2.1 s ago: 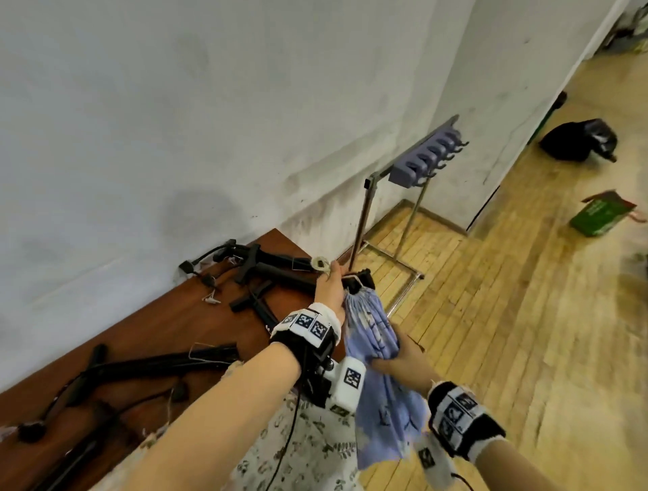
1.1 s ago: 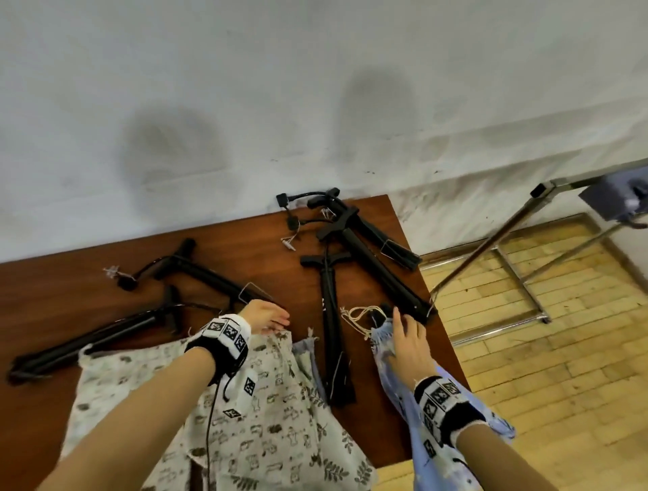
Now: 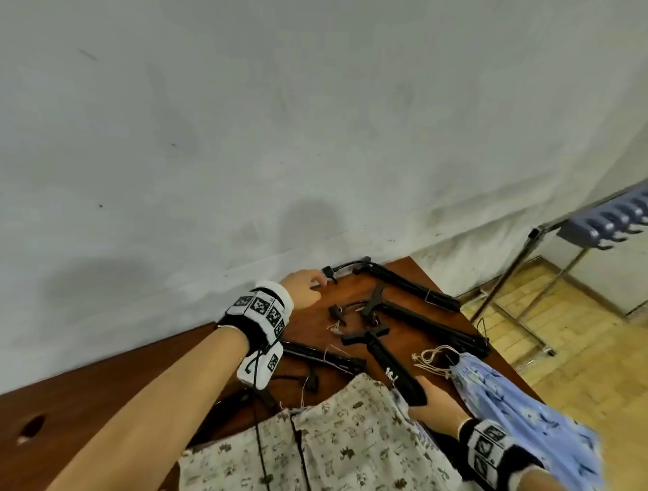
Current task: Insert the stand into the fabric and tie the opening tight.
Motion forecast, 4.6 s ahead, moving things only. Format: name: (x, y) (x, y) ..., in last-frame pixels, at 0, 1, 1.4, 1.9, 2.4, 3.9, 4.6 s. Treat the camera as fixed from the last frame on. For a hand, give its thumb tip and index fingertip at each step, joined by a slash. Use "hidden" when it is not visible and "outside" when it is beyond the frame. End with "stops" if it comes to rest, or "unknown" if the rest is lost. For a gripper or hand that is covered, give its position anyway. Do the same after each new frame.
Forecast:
black pump with white logo: (405, 383) (404, 368) (366, 372) (375, 379) (393, 391) (399, 379) (404, 435)
cream animal-print drawstring bag: (364, 440) (364, 440) (364, 440) (364, 440) (364, 440) (372, 455) (349, 407)
left hand: (316, 293)/(326, 283) (343, 332)/(340, 321) (381, 339)/(366, 322) (393, 314)/(385, 311) (401, 337)/(396, 327) (346, 367)/(349, 369) (370, 412)/(371, 407)
right hand: (409, 413)/(407, 390) (417, 398)/(403, 360) (360, 397)/(365, 349) (349, 362)/(382, 304) (351, 365)/(365, 323) (391, 402)/(385, 376) (385, 425)/(383, 406)

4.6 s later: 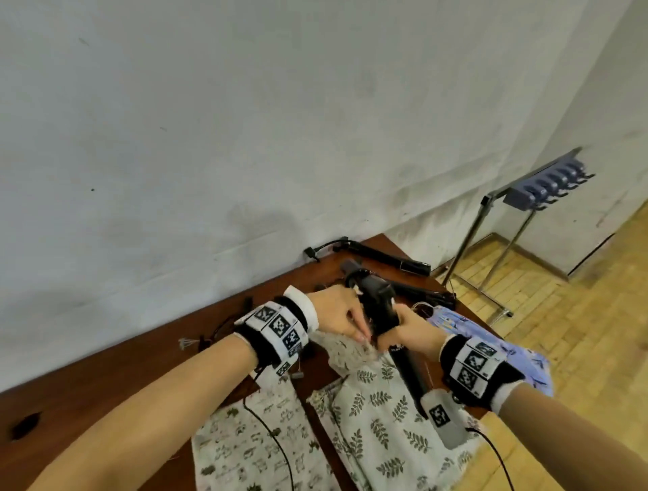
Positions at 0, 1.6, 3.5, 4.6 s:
black pump with white logo: (395, 344) (411, 413) (364, 314) (348, 319)
cream animal-print drawstring bag: (344, 352) (341, 341) (332, 386) (340, 381)
left hand: (365, 340)/(365, 338) (367, 375)/(408, 338) (378, 325)/(359, 298) (359, 328)/(360, 308)
right hand: (378, 350)/(374, 336) (371, 362)/(370, 345) (356, 329)/(343, 325) (375, 328)/(368, 297)

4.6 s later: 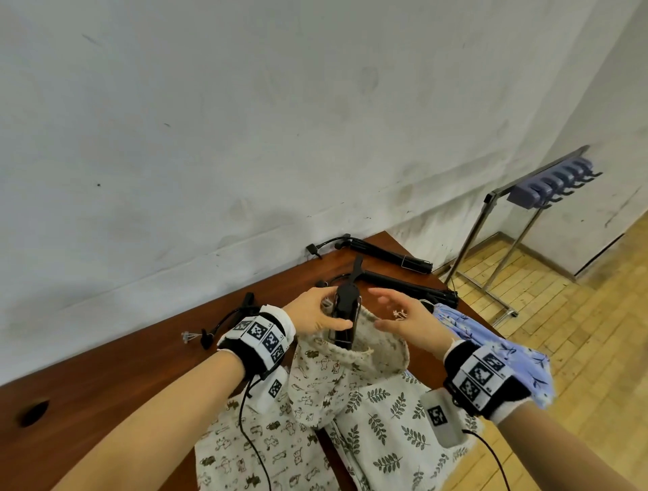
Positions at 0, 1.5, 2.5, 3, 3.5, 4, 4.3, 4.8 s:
black pump with white logo: (346, 314) (353, 309) (336, 302) (337, 301) (336, 307) (338, 314) (323, 310) (327, 310)
cream animal-print drawstring bag: (334, 373) (330, 365) (325, 351) (323, 353) (323, 361) (329, 364) (326, 364) (332, 356)
left hand: (356, 323)/(358, 303) (353, 325)/(363, 279) (311, 297)/(295, 314) (287, 298)/(296, 288) (328, 289)/(339, 271) (360, 295)/(352, 291) (347, 295)/(346, 292) (350, 298)/(348, 292)
right hand: (373, 323)/(367, 293) (345, 301)/(353, 270) (336, 287)/(331, 272) (330, 286)/(332, 276) (332, 298)/(332, 282) (364, 261)/(362, 274) (373, 294)/(374, 302) (371, 241)/(377, 251)

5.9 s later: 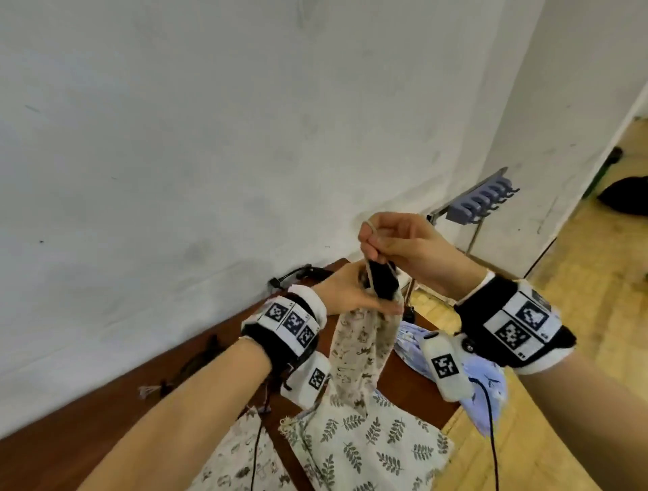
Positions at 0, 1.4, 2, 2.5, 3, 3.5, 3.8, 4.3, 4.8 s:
black pump with white logo: (382, 280) (348, 344) (351, 338) (351, 338) (351, 338) (351, 338) (351, 338) hidden hidden
cream animal-print drawstring bag: (361, 349) (407, 380) (414, 376) stops
leaf-print drawstring bag: (370, 445) (370, 445) (369, 419) (315, 377) (288, 393) (289, 399) (271, 392) (226, 358) (199, 334)
black pump with hose: hidden (255, 359) (255, 359) (255, 359) (255, 359) (255, 359) (252, 359) (258, 312) (255, 273)
left hand: (397, 314)/(392, 285) (309, 418)/(301, 430) (348, 395)/(342, 391) (282, 317)/(289, 323) (236, 350)/(242, 356) (221, 393)/(239, 385) (214, 399)/(229, 394) (173, 343)/(188, 321) (201, 263)/(213, 267)
right hand: (369, 238)/(362, 239) (405, 371)/(405, 358) (346, 363)/(338, 352) (326, 303)/(326, 313) (312, 338)/(332, 334) (283, 365)/(284, 360) (288, 367)/(284, 347) (296, 331)/(288, 313) (276, 317)/(278, 297)

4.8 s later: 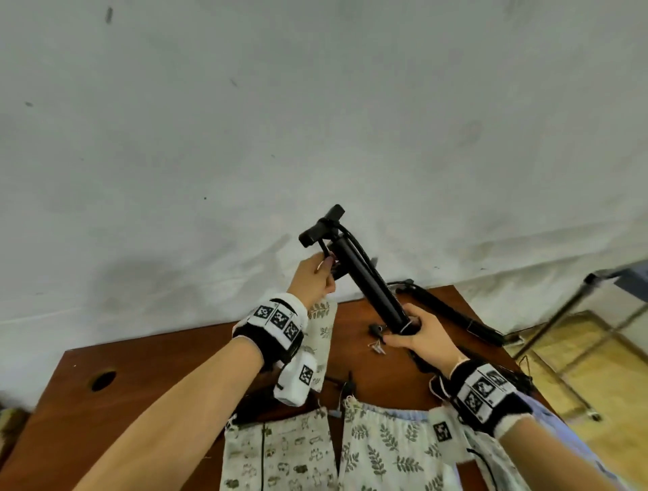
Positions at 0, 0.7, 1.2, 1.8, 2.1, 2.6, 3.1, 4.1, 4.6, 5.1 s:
leaf-print drawstring bag: (317, 339) (379, 396) (359, 370) (357, 380) (341, 380) (376, 358) (410, 327) (386, 330) (382, 306) (384, 324)
black pump with hose: (370, 283) (432, 341) (460, 351) (402, 369) (404, 401) (429, 396) (441, 397) (449, 402) (397, 380) (393, 380)
left hand: (327, 260)/(337, 267) (419, 302)/(436, 291) (363, 312)/(364, 318) (365, 300)/(365, 298) (339, 294)/(344, 297) (358, 335)/(399, 295) (402, 357)/(439, 323) (449, 374)/(431, 372) (399, 317)/(373, 321) (396, 325)/(386, 346)
right hand: (383, 340)/(390, 319) (414, 310)/(415, 318) (425, 328)/(423, 324) (372, 346)/(369, 341) (364, 385)/(366, 383) (388, 395)/(391, 388) (402, 360)/(406, 368) (418, 351)/(415, 329) (415, 367)/(399, 341) (407, 451)/(387, 375)

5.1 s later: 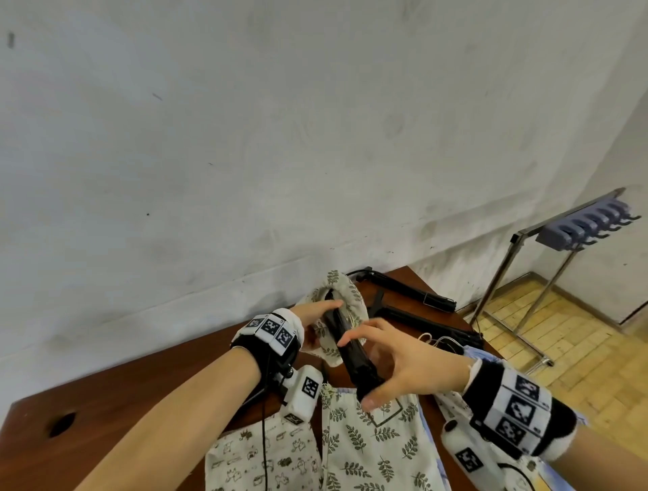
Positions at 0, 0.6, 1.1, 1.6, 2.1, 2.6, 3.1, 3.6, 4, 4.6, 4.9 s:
leaf-print drawstring bag: (337, 304) (343, 359) (322, 375) (317, 415) (314, 429) (318, 390) (328, 402) (342, 414) (346, 415) (356, 438) (358, 456)
black pump with hose: (351, 352) (370, 324) (382, 314) (341, 315) (315, 345) (297, 313) (330, 331) (339, 343) (346, 354) (361, 371) (365, 359)
left hand: (348, 302)/(342, 324) (364, 327)/(353, 331) (357, 356)/(356, 334) (350, 328)/(339, 306) (331, 336)/(316, 338) (303, 298)/(290, 304) (341, 350)/(326, 345) (354, 352)/(339, 346) (364, 355)/(348, 351) (379, 376)/(364, 365) (380, 381)/(363, 369)
right hand: (360, 402)/(336, 341) (346, 345)/(347, 313) (359, 313)/(362, 315) (321, 344)/(322, 320) (323, 382)/(318, 349) (335, 331)/(356, 353) (330, 334)/(352, 350) (379, 371)/(378, 365) (403, 349)/(394, 355) (425, 349)/(420, 339) (421, 345)/(415, 329)

